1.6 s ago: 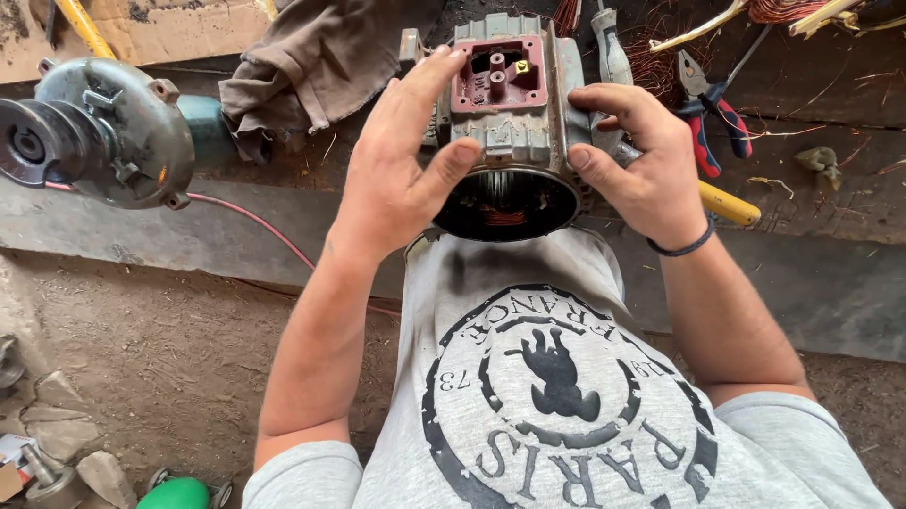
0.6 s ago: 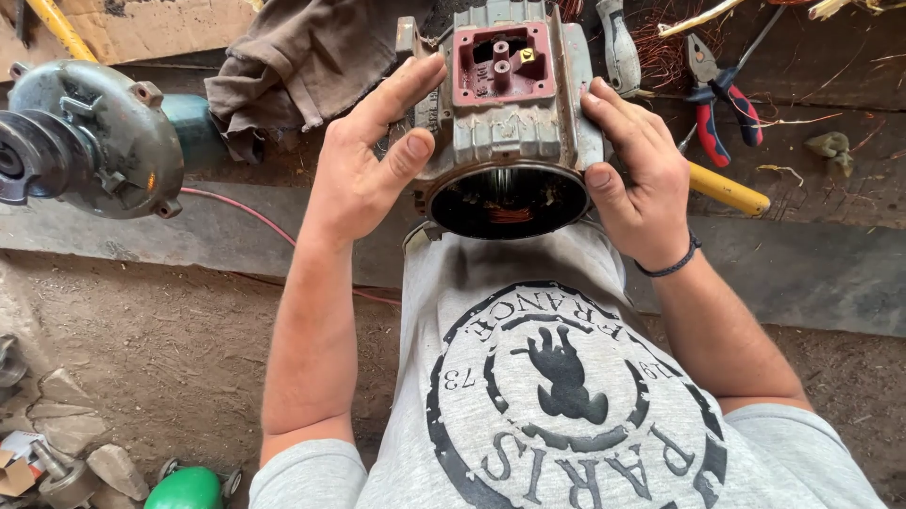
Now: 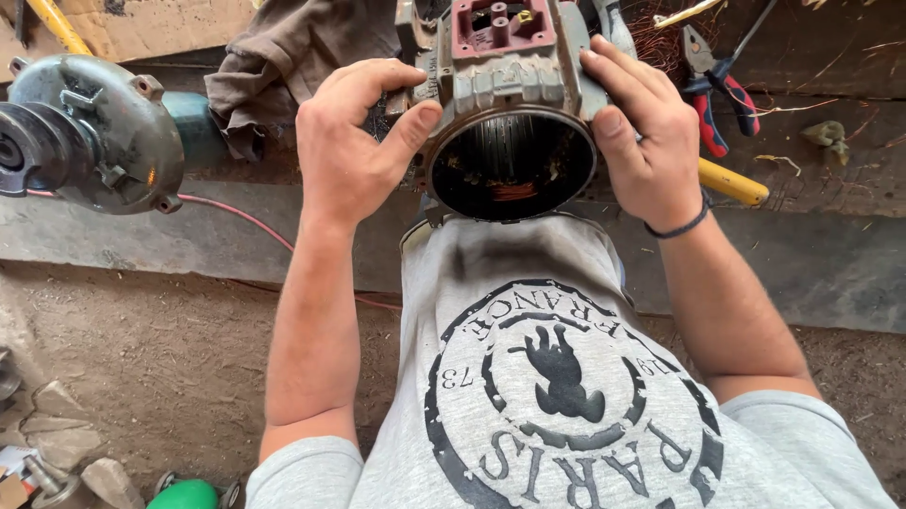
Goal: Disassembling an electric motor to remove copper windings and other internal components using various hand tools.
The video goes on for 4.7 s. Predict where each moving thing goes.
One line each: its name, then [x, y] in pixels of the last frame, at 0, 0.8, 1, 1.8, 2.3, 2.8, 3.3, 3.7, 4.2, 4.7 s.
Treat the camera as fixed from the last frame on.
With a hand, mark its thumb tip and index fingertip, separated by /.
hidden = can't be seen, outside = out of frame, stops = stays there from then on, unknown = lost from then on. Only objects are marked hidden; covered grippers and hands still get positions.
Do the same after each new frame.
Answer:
gray finned motor housing: [507, 106] [418, 108] [417, 110] [426, 113] [426, 113] [426, 113] [426, 113] [438, 142] [462, 99] [462, 99]
white-handled screwdriver: [614, 20] [614, 20] [614, 20] [608, 26] [732, 2] outside [276, 48] [305, 77] outside [884, 103]
copper winding bundle with insulation: [514, 191] [466, 124] [470, 126] [485, 131] stops
left hand: [437, 109]/[422, 85] [352, 174]/[339, 143] [315, 164]/[311, 125] [322, 57]/[336, 8] [295, 171]/[302, 127] [309, 206]/[299, 165] [236, 144]/[233, 97] [332, 93]/[300, 42] [269, 49]/[300, 15] [324, 176]/[341, 156]
right hand: [603, 112]/[587, 54] [414, 28]/outside [487, 19]/outside [594, 71]/[630, 36] [792, 9]/outside outside [214, 88]/[223, 59] [243, 124]/[236, 69] outside outside

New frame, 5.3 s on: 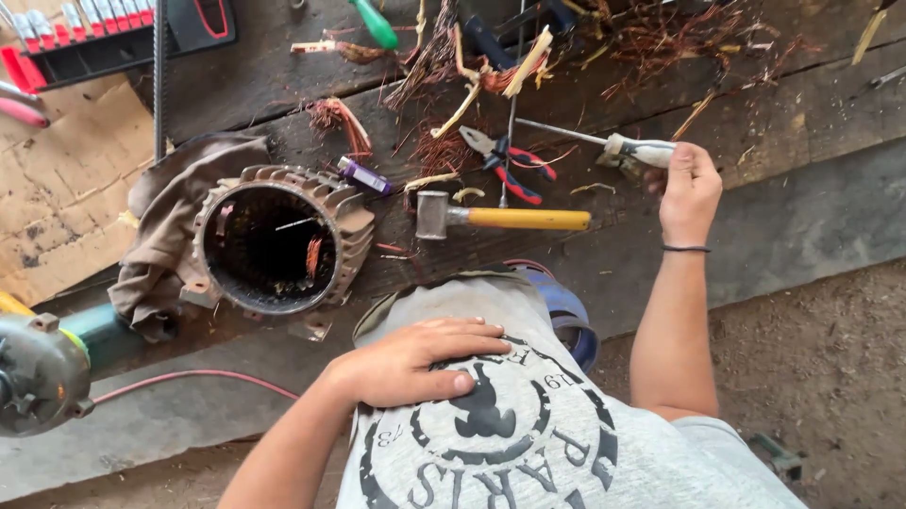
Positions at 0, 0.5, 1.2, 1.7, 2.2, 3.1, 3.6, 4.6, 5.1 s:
gray finned motor housing: [276, 247] [276, 247] [276, 247] [276, 247] [276, 247] [289, 234] [307, 228] [313, 209] [314, 219]
white-handled screwdriver: [626, 148] [636, 112] stops
red and blue pliers: [503, 157] [503, 157] [493, 157] [509, 153] [456, 180] [332, 243] [337, 244] [362, 233] [364, 237]
gray-brown rag: [170, 219] [170, 219] [170, 219] [170, 219] [170, 219] [170, 219] [170, 219] [170, 219] [203, 186]
left hand: [475, 379]/[507, 344] [462, 323]/[473, 304] [468, 318]/[474, 306] [397, 369]/[420, 336] [343, 390]/[357, 350] [190, 213]/[177, 170] [208, 195]/[204, 156] [194, 174]/[203, 193] [129, 224]/[125, 229]
right hand: [689, 140]/[668, 146] [599, 122]/[602, 103] [505, 175]/[511, 164] [530, 160]/[524, 166] unknown

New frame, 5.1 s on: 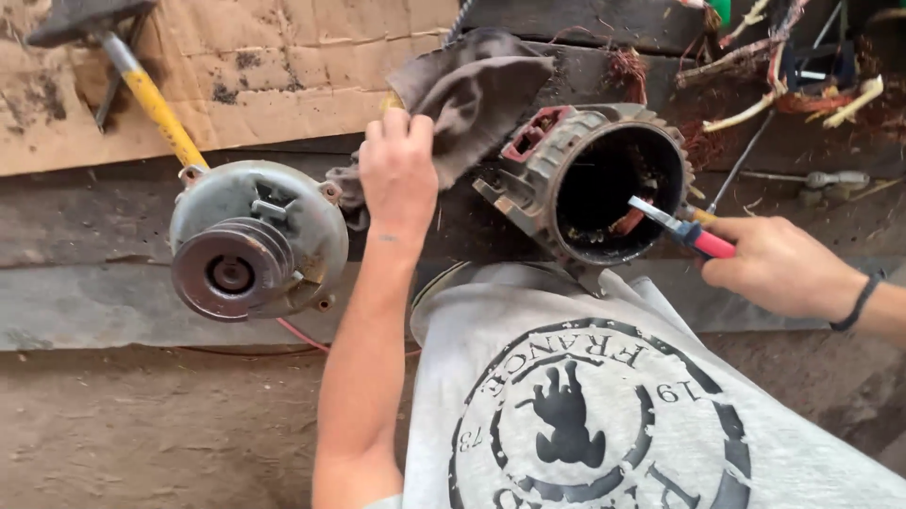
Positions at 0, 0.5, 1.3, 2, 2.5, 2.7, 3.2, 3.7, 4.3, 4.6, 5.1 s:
gray finned motor housing: [602, 188] [601, 192] [653, 172] [657, 191] [662, 189] [634, 199] [612, 201] [575, 206] [610, 231] [603, 202] [581, 191]
red and blue pliers: [685, 230] [678, 232] [707, 240] [686, 263] [689, 240] [676, 252] [647, 275] [631, 270] [624, 318] [636, 276] [692, 243]
gray-brown rag: [460, 102] [478, 165] [483, 152] [514, 116] [508, 125] [499, 128] [539, 100] [518, 92] [540, 124] [519, 96] [542, 185]
copper winding bundle with insulation: [627, 221] [627, 221] [647, 221] [640, 230] [644, 220] [631, 228] [609, 250] [589, 244] [595, 289] [604, 247] [641, 215]
left hand: [436, 127]/[426, 130] [622, 135]/[586, 108] [634, 101]/[572, 112] [682, 112]/[610, 104] [684, 116]/[625, 112] [680, 115]/[627, 96] [689, 113]/[667, 50] [620, 159]/[621, 95] [632, 169]/[667, 91] [612, 167]/[642, 89] [590, 194]/[565, 186]
right hand: [711, 272]/[695, 248] [713, 269]/[720, 272] [735, 285]/[725, 276] [698, 314]/[676, 298] [684, 268]/[729, 297] [675, 275]/[705, 295] [644, 298]/[658, 286] [639, 296]/[647, 279] [630, 330]/[633, 321] [634, 303]/[642, 285] [675, 267]/[722, 279]

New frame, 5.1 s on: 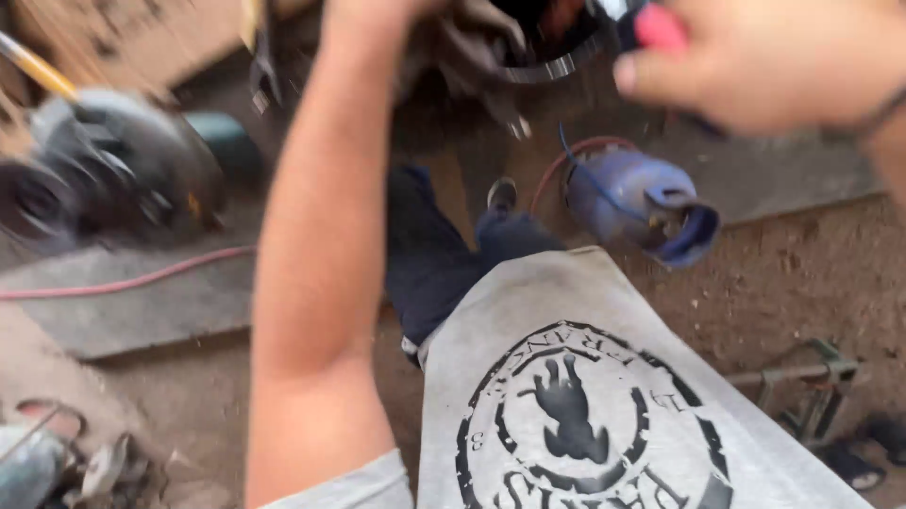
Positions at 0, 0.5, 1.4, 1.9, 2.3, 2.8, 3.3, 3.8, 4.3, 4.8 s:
gray finned motor housing: [531, 31] [505, 33] outside outside outside outside outside outside outside outside
red and blue pliers: [637, 21] [688, 60] [565, 15] [582, 42] [585, 14] [599, 56] [596, 86] [578, 27] outside outside
gray-brown rag: [460, 42] [418, 70] outside outside outside outside outside outside outside [420, 25]
copper winding bundle with insulation: [559, 17] [542, 27] outside [536, 22] outside [555, 30] [552, 55] outside outside outside
left hand: [491, 21]/[464, 26] [494, 43]/outside outside outside outside outside outside outside outside outside
right hand: [620, 72]/[707, 61] [621, 49]/[684, 60] [578, 32]/[607, 23] [616, 58]/[606, 32] [617, 31]/outside [638, 79]/[617, 30] [625, 109]/[613, 65] [606, 26]/outside [636, 49]/outside [659, 6]/outside

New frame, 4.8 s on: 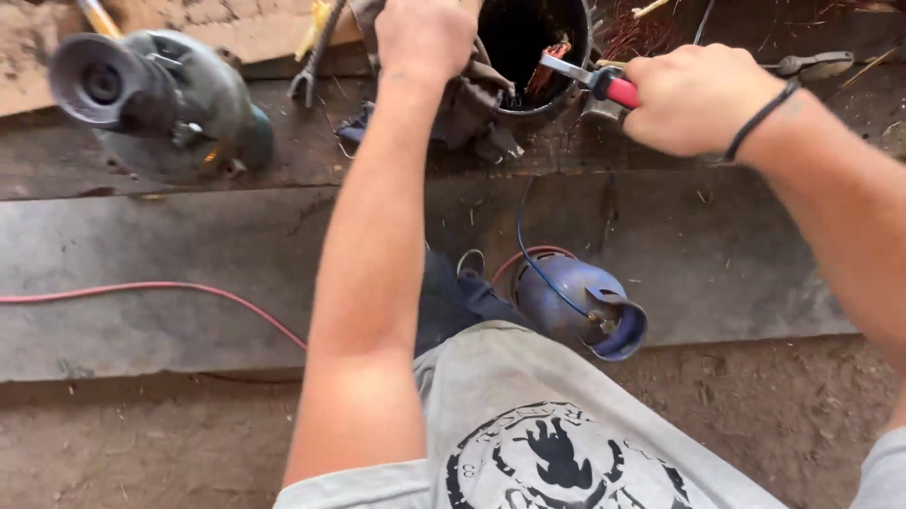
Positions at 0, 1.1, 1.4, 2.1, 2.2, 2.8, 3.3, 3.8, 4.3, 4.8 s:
red and blue pliers: [597, 82] [600, 69] [601, 67] [600, 58] [590, 56] [604, 69] [605, 69] [625, 16] [599, 6] [626, 44]
gray-brown rag: [460, 99] [373, 33] [375, 24] [453, 98] [455, 94] [458, 80] [459, 87] [463, 86] [457, 81] [431, 59]
copper winding bundle with insulation: [548, 71] [543, 80] [546, 85] [551, 76] [547, 77] [553, 91] [554, 87] [568, 47] [558, 52] [570, 42]
left hand: outside/[458, 23] outside outside outside outside outside outside outside/[463, 8] outside/[462, 13] [477, 19]/outside
right hand: [643, 117]/[652, 112] [644, 100]/[647, 64] [614, 75]/[632, 55] [648, 109]/[655, 53] [646, 104]/[654, 58] [630, 99]/[642, 27] [621, 88]/[640, 57] outside outside [664, 41]/outside

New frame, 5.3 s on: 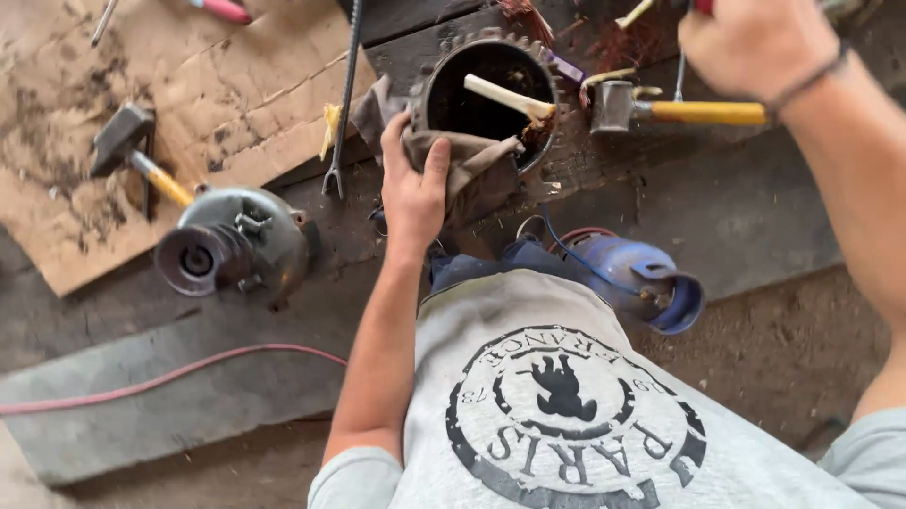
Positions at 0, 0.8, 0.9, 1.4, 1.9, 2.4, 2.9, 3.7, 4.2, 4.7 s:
gray finned motor housing: [490, 107] [461, 140] [461, 140] [463, 137] [458, 135] [462, 136] [463, 131] [450, 120] [470, 126] hidden
red and blue pliers: [701, 7] [547, 115] [542, 115] [552, 97] [561, 104] [564, 85] [556, 94] [594, 106] [560, 101] [557, 110]
gray-brown rag: [456, 158] [345, 131] [363, 88] [345, 133] [384, 88] [350, 150] [348, 145] [340, 87] [349, 158] hidden
copper winding bundle with insulation: [521, 105] [521, 105] [521, 105] [521, 105] [521, 105] [392, 101] [424, 84] [519, 104] [495, 73] [501, 67]
left hand: [441, 145]/[410, 118] [274, 117]/[244, 84] [339, 76]/[316, 37] [383, 56]/[393, 63] [378, 78]/[372, 54] [367, 83]/[377, 86] [374, 72]/[371, 78] [356, 59]/[378, 84] [384, 73]/[389, 99] unknown
right hand: [700, 38]/[708, 24] [586, 103]/[564, 65] [587, 122]/[575, 93] [568, 113]/[614, 81] [606, 118]/[608, 102] [608, 85]/[567, 65] [609, 104]/[595, 97] [615, 103]/[578, 102] [612, 111]/[546, 72] [587, 121]/[603, 90]

